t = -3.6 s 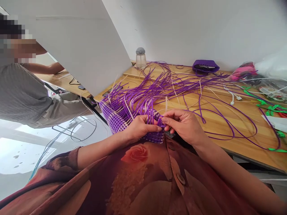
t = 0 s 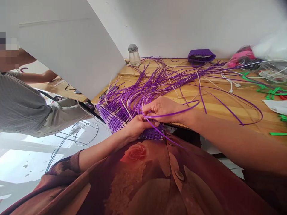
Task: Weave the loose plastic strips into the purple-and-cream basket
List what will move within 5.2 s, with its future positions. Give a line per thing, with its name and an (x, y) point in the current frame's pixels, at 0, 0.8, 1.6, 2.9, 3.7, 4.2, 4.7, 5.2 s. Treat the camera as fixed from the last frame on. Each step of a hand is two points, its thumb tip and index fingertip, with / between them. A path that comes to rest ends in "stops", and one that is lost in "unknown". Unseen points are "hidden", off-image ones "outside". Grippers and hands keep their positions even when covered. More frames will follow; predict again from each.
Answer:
purple-and-cream woven basket with loose strip ends: (129, 121) (127, 122) (126, 121) (127, 122) (129, 120) (150, 116) (147, 114) (145, 113)
left hand: (161, 125)/(159, 121) (158, 120)/(151, 120) (157, 117)/(151, 118) (160, 117)/(155, 120) (162, 118)/(161, 120) (194, 131)/(192, 126) (188, 128)/(184, 122) (191, 126)/(185, 119)
right hand: (146, 116)/(151, 119) (190, 71)/(185, 82) (159, 135)/(158, 137) (160, 114)/(160, 118) (189, 79)/(194, 82) (229, 79)/(230, 89) (194, 106)/(191, 110) (186, 105)/(189, 108)

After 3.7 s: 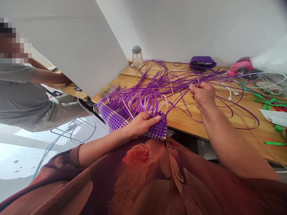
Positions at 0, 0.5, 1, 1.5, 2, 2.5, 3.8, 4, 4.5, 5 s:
purple-and-cream woven basket with loose strip ends: (130, 121) (152, 117) (149, 116) (147, 114) (147, 115) (146, 116) stops
left hand: (164, 121)/(162, 122) (195, 136)/(193, 130) (189, 132)/(185, 126) (192, 130)/(186, 123) (192, 127)/(186, 124) (190, 123)/(186, 121) (189, 124)/(179, 122) (190, 129)/(181, 126) (186, 123)/(179, 115) (185, 119)/(176, 123)
right hand: (191, 84)/(196, 88) (230, 87)/(231, 96) (196, 111)/(192, 115) (188, 109)/(190, 112) (198, 109)/(195, 105) (190, 127)/(181, 115) (201, 124)/(199, 131) (189, 120)/(188, 125) (195, 122)/(188, 121) (188, 126)/(186, 123)

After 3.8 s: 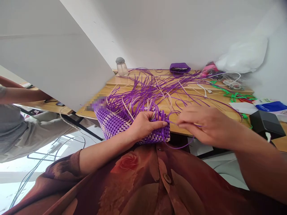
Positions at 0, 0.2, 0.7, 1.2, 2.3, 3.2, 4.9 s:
left hand: (170, 125)/(163, 125) (171, 130)/(164, 128) (167, 125)/(161, 118) (166, 121)/(160, 125) (166, 116)/(162, 118) (169, 123)/(165, 123) (168, 127)/(161, 128)
right hand: (179, 124)/(179, 130) (168, 121)/(168, 127) (174, 122)/(169, 122) (170, 127)/(168, 125) (180, 137)/(174, 130) (167, 118)/(169, 123) (162, 119)/(163, 122)

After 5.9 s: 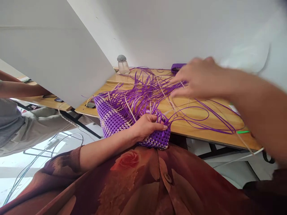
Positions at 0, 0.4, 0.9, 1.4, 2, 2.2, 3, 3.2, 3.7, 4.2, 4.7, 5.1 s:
purple-and-cream woven basket with loose strip ends: (131, 124) (129, 124) (130, 124) (128, 124) (129, 124) (128, 124) (127, 124) (125, 126) (127, 124) stops
left hand: (170, 129)/(164, 127) (169, 129)/(166, 127) (167, 127)/(166, 120) (163, 124)/(161, 118) (163, 122)/(156, 121) (162, 121)/(156, 121) (163, 123)/(157, 126) (163, 122)/(156, 126) (162, 121)/(160, 122) (161, 124)/(161, 124) (160, 127)/(159, 121) (161, 124)/(159, 121)

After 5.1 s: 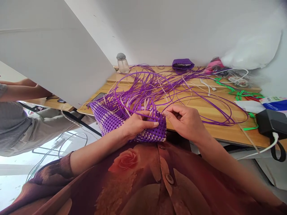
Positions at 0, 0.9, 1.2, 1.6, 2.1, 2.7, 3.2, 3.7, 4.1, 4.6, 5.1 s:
left hand: (161, 123)/(160, 120) (158, 126)/(156, 122) (158, 125)/(158, 122) (159, 126)/(158, 123) (160, 128)/(157, 126) (160, 126)/(156, 125) (158, 124)/(155, 122) (156, 129)/(155, 123) (158, 123)/(156, 119) stops
right hand: (166, 112)/(165, 116) (161, 117)/(156, 117) (162, 118)/(156, 118) (163, 115)/(160, 117) (160, 120)/(163, 124) (160, 116)/(161, 120) (158, 123)/(164, 124) (156, 122)/(161, 126) (159, 122)/(161, 124) (158, 126)/(162, 128) (156, 127)/(161, 130)

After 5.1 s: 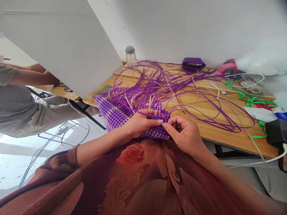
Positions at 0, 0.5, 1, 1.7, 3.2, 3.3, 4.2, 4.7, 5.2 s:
right hand: (163, 125)/(168, 129) (162, 127)/(165, 132) (167, 119)/(165, 123) (167, 91)/(171, 97) (170, 107)/(164, 104) (177, 102)/(168, 99) (163, 124)/(159, 104) (168, 114)/(160, 109) (165, 107)/(159, 105)

